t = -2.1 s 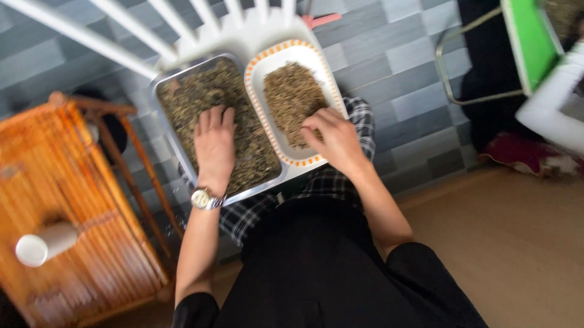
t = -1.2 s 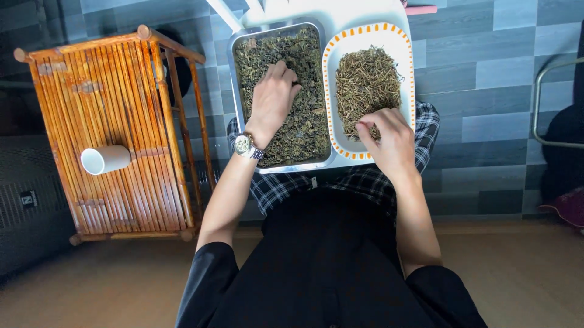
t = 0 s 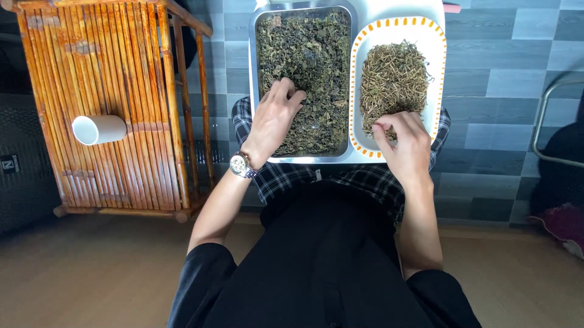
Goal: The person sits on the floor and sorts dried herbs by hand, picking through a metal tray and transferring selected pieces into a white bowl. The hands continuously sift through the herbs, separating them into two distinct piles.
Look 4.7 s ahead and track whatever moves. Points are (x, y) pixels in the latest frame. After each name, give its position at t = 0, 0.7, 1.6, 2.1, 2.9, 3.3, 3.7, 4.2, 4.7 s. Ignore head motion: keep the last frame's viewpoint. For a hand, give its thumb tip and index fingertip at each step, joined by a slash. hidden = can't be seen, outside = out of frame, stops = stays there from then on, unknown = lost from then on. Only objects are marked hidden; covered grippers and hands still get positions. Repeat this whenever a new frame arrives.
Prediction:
left hand: (298, 106)/(301, 102) (300, 107)/(297, 107) (318, 145)/(308, 148) (323, 142)/(315, 150) (316, 85)/(314, 82) (317, 87)/(317, 87) (317, 124)/(318, 124) (323, 140)/(320, 138) (322, 94)/(320, 91)
right hand: (377, 124)/(378, 125) (378, 128)/(378, 127) (315, 148)/(319, 145) (325, 145)/(326, 148) (391, 128)/(391, 131) (385, 127)/(385, 130) (345, 132)/(347, 133) (328, 134)/(329, 137) (363, 128)/(363, 130)

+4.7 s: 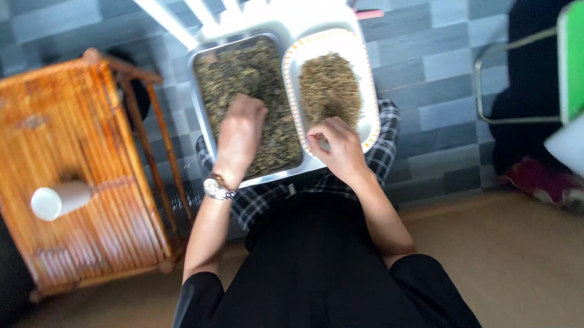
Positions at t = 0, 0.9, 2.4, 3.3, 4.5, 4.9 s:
left hand: (265, 113)/(263, 111) (262, 97)/(264, 96) (253, 170)/(233, 154) (251, 153)/(242, 140) (253, 139)/(232, 116) (256, 131)/(234, 104)
right hand: (309, 134)/(308, 136) (343, 128)/(344, 131) (337, 127)/(337, 127) (250, 137)/(230, 116) (256, 119)/(245, 107) (264, 123)/(249, 96)

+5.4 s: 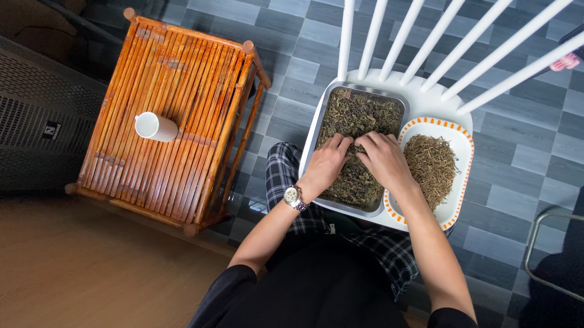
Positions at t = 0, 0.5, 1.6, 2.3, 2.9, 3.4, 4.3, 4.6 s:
left hand: (347, 158)/(352, 142) (352, 155)/(351, 149) (349, 178)/(350, 172) (347, 177)/(347, 173) (347, 177)/(347, 173) (347, 177)/(347, 172) (352, 175)/(348, 175) (319, 138)/(320, 134)
right hand: (359, 154)/(357, 145) (361, 151)/(360, 142) (358, 153)/(354, 142) (341, 130)/(338, 110) (335, 123)/(338, 120) (333, 121)/(341, 121) (427, 182)/(428, 191) (417, 195)/(424, 202)

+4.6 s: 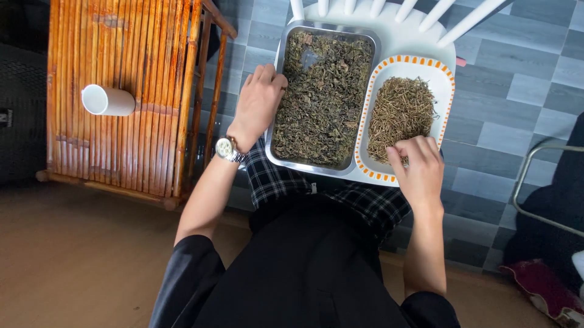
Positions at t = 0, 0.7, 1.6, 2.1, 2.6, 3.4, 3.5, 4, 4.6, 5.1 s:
small dried herb sprig: hidden hidden (319, 109) (322, 134) hidden hidden hidden hidden hidden hidden
left hand: (282, 93)/(282, 89) (279, 92)/(286, 90) (320, 112)/(319, 112) (321, 138)/(321, 133) (315, 126)/(320, 126) (310, 86)/(305, 88) (309, 84)/(304, 88) (281, 92)/(285, 90) (288, 95)/(293, 95) (323, 131)/(321, 100)
right hand: (390, 147)/(397, 154) (375, 156)/(380, 160) (345, 133)/(350, 130) (325, 134)/(326, 133) (368, 139)/(369, 140) (392, 146)/(393, 151) (389, 148)/(391, 153) stops

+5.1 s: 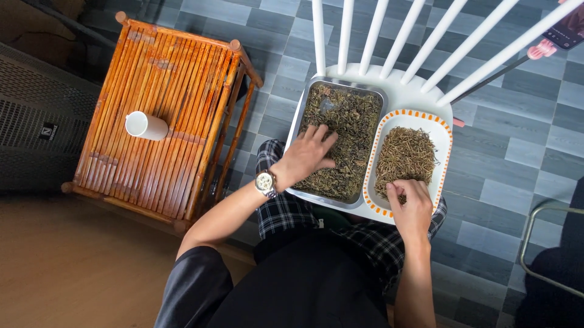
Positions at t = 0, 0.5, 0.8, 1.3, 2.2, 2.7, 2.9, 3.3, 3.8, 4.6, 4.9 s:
left hand: (335, 165)/(334, 139) (327, 161)/(337, 147) (329, 141)/(337, 136) (337, 160)/(349, 133) (332, 132)/(343, 130) (345, 110)/(339, 109) (330, 116)/(327, 122) (314, 180)/(327, 146) (332, 140)/(336, 134) (333, 155)/(338, 144) (336, 151)/(335, 145)

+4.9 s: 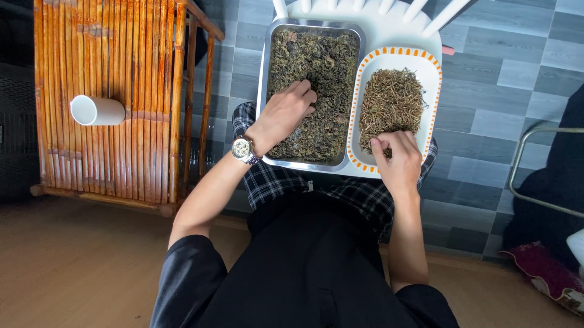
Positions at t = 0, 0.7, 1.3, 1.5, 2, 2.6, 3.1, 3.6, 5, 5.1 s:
left hand: (312, 109)/(310, 103) (312, 110)/(313, 102) (310, 110)/(309, 102) (309, 111)/(309, 103) (313, 132)/(312, 128) (311, 142)/(309, 142) (311, 142)/(306, 145) (305, 142)/(301, 149) (304, 124)/(301, 124) (312, 125)/(308, 121)
right hand: (376, 138)/(378, 145) (376, 138)/(378, 144) (376, 138)/(377, 144) (376, 138)/(378, 144) (343, 139)/(346, 138) (313, 141)/(317, 143) (380, 135)/(389, 137) (318, 99)/(318, 102) (319, 106)/(314, 105) (319, 109)/(317, 109)

